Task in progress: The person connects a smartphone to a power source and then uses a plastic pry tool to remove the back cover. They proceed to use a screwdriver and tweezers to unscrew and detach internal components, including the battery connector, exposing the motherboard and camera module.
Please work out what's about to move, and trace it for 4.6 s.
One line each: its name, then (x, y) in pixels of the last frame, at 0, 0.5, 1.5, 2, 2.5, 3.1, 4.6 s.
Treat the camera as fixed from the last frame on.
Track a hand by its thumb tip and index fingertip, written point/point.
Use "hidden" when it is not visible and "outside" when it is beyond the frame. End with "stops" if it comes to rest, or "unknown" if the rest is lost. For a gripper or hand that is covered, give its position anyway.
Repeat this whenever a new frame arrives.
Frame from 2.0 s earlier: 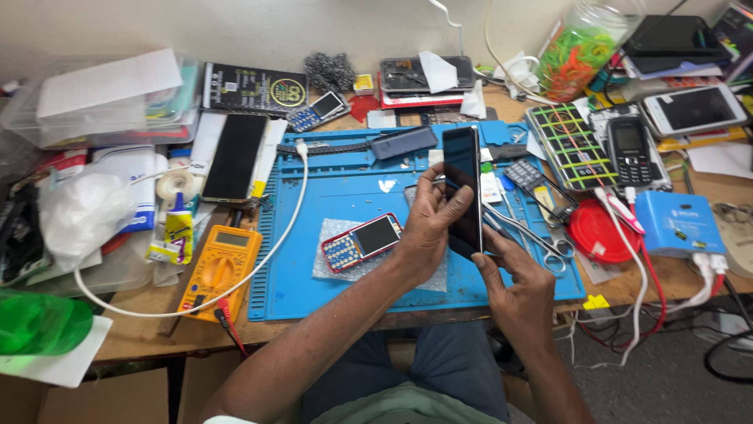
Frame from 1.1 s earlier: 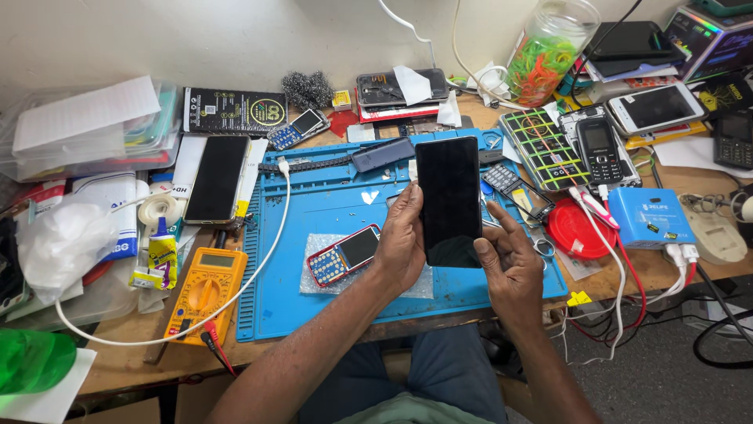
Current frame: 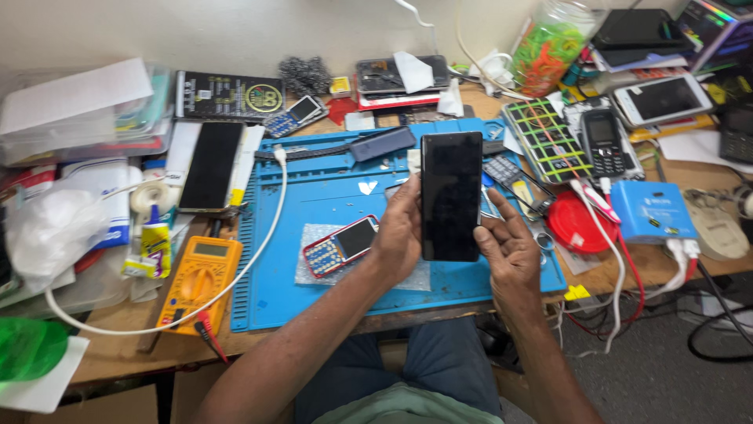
blue-grey smartphone with round camera: (451, 196) (461, 186) (458, 167) (541, 274) (649, 299) (511, 228) (437, 216)
white multi-head charging cable: (560, 327) (643, 325) (575, 341) (742, 368) (745, 325) (694, 361) (524, 322)
left hand: (412, 175)/(445, 176) (428, 176)/(480, 173) (410, 169)/(471, 161) (534, 283)/(565, 276) (601, 305)/(653, 322) (471, 212)/(534, 211) (385, 204)/(456, 197)
right hand: (475, 228)/(490, 190) (610, 359)/(621, 347) (535, 342)/(533, 330) (725, 362)/(700, 366) (647, 387)/(608, 360) (580, 370)/(570, 363) (474, 279)/(476, 260)

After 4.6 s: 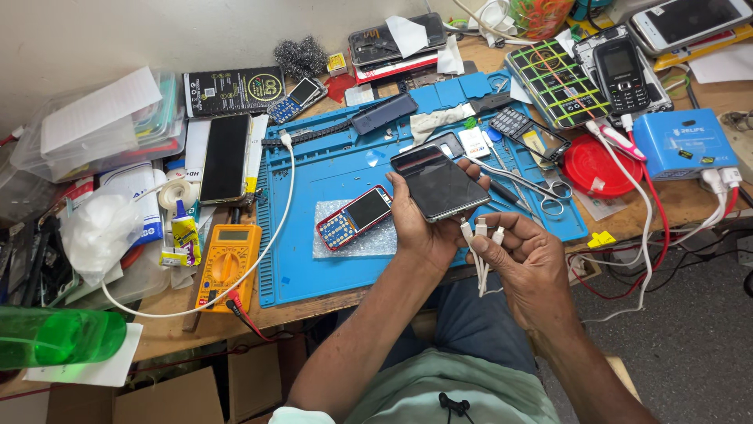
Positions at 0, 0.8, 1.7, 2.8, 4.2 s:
blue-grey smartphone with round camera: (439, 183) (439, 178) (439, 168) (456, 176) (447, 187)
white multi-head charging cable: (481, 261) (484, 274) (485, 274) (474, 282) (479, 300)
left hand: (385, 175)/(457, 160) (387, 171)/(462, 154) (392, 181)/(476, 167) (434, 201)/(438, 180) (431, 225)/(435, 205)
right hand: (477, 241)/(480, 222) (477, 245)/(473, 237) (476, 251)/(474, 243) (493, 226)/(489, 203) outside

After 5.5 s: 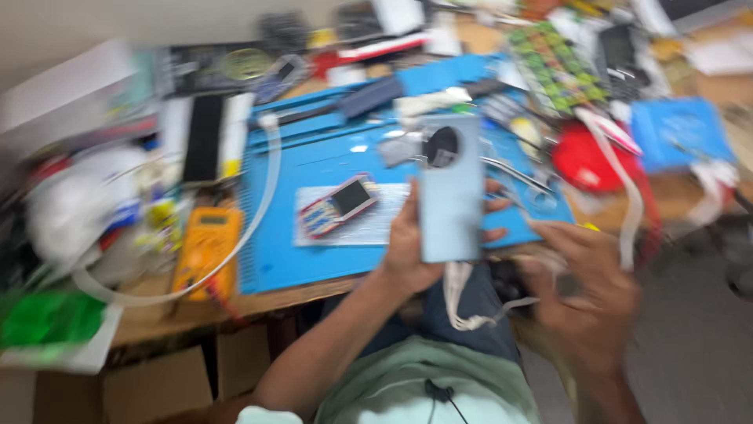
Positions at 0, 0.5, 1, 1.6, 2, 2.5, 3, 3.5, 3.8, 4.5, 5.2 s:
blue-grey smartphone with round camera: (452, 188) (448, 198) (453, 204) (450, 198) (447, 197) (427, 184) (412, 182) (411, 220) (514, 224) (535, 199) (513, 214)
white multi-head charging cable: (468, 320) (414, 338) (397, 351) (369, 333) (367, 328) (393, 300) (358, 265) (515, 336) (494, 271) stops
red keypad phone: (337, 207) (337, 207) (337, 207) (337, 207) (337, 207) (337, 207) (337, 207) (337, 207) (337, 207) (329, 194) (225, 80)
left hand: (410, 180)/(478, 178) (402, 186)/(471, 178) (412, 192)/(462, 187) (417, 193)/(465, 185) (420, 193)/(461, 185) (390, 179)/(442, 161) (372, 181)/(433, 160) (405, 194)/(426, 177) (475, 261)/(448, 186) (334, 220)/(320, 175) (228, 88)/(222, 59)
right hand: (524, 256)/(529, 233) (468, 279)/(470, 232) (466, 219)/(466, 165) (445, 280)/(442, 226) (449, 274)/(450, 220) (475, 255)/(486, 237) (450, 256)/(469, 266) (598, 300)/(611, 273) (521, 276)/(521, 239) (529, 224)/(529, 193) (532, 253)/(529, 215)

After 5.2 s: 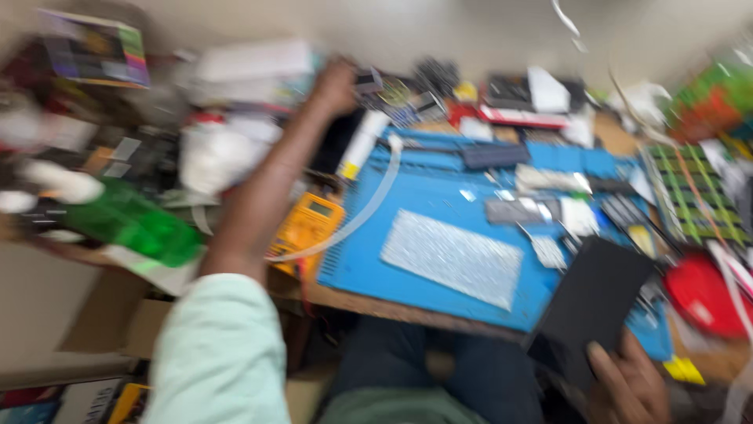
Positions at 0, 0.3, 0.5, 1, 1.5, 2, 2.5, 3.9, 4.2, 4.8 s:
blue-grey smartphone with round camera: (588, 309) (538, 270) (483, 245) (430, 232) (427, 239) (428, 239) (427, 238) (424, 246) (423, 250) (434, 253)
black keypad phone front housing: (633, 226) (633, 226) (633, 226) (633, 226) (633, 226) (641, 222) (648, 182) (492, 150) (531, 150) (531, 150)
dark keypad phone back shell: (521, 211) (521, 211) (521, 211) (521, 211) (521, 211) (521, 211) (521, 211) (495, 145) (516, 134) (516, 134)
white keypad membrane: (547, 251) (547, 251) (547, 251) (547, 251) (594, 240) (613, 243) stops
left hand: (357, 90)/(363, 64) (457, 220)/(469, 163) (470, 249)/(466, 218) (402, 212)/(448, 211) (399, 220)/(439, 210) (404, 218)/(438, 206) (402, 217)/(442, 209) (393, 226)/(442, 214) (398, 227)/(443, 218) (407, 230)/(445, 215)
right hand: (597, 356)/(605, 317) (544, 307)/(538, 266) (487, 293)/(490, 257) (579, 293)/(582, 276) (614, 242)/(615, 226) (622, 241)/(652, 212) (651, 189)/(655, 168) (545, 167)/(530, 151) (601, 147)/(598, 129) (671, 229)/(739, 175)

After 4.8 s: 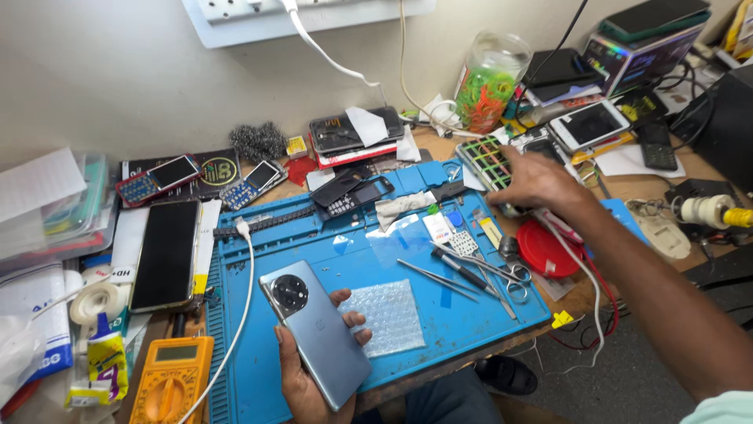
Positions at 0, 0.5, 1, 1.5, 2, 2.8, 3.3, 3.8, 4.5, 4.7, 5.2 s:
blue-grey smartphone with round camera: (315, 334) (318, 331) (315, 332) (313, 329) (320, 283) (345, 262) (342, 262) (347, 264) stops
flat dark pry tool: hidden hidden hidden hidden (454, 127) (411, 275) (409, 276) (411, 277) (409, 280) stops
white tissue paper: (407, 146) (407, 146) (404, 150) (408, 144) (393, 184) stops
left hand: (274, 330)/(311, 287) (276, 324)/(310, 283) (273, 327)/(312, 285) (275, 325)/(316, 284) (278, 273)/(333, 244) (335, 254)/(340, 242) (337, 257)/(333, 241) (345, 260)/(338, 240) (354, 266)/(345, 244) (358, 264)/(349, 243) (349, 258)/(346, 243)
right hand: (489, 203)/(507, 146) (487, 184)/(502, 146) (422, 166)/(413, 145) (427, 154)/(420, 133) (460, 121)/(447, 108) (403, 288)/(406, 265) (399, 289)/(401, 274) (401, 289)/(402, 272) (399, 293)/(400, 276) (401, 290)/(402, 267) (400, 293)/(401, 295)

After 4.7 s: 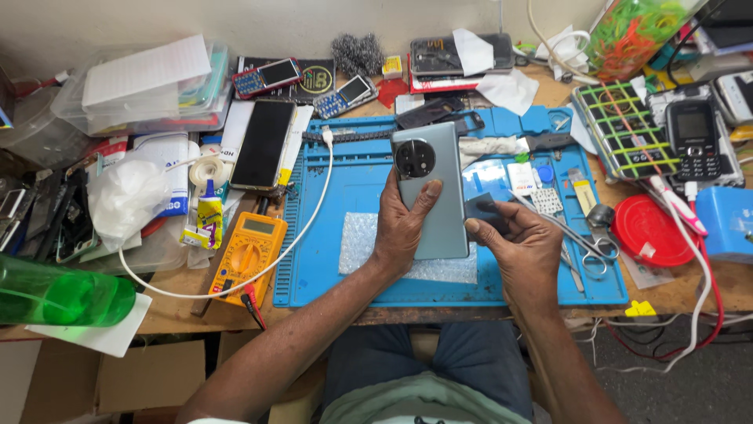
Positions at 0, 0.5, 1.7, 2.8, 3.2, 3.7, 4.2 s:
blue-grey smartphone with round camera: (431, 191) (427, 186) (420, 180) (456, 218) stops
flat dark pry tool: (484, 211) (479, 216) (481, 218) (513, 189) (515, 181) (515, 173) (514, 166)
left hand: (435, 187)/(431, 167) (428, 179)/(428, 166) (376, 160)/(445, 151) (473, 220)/(430, 143) stops
right hand: (472, 226)/(479, 205) (469, 230)/(469, 234) (475, 226)/(477, 226) (497, 192)/(498, 194) (499, 186)/(503, 188) (500, 172)/(503, 178) (499, 168)/(503, 170)

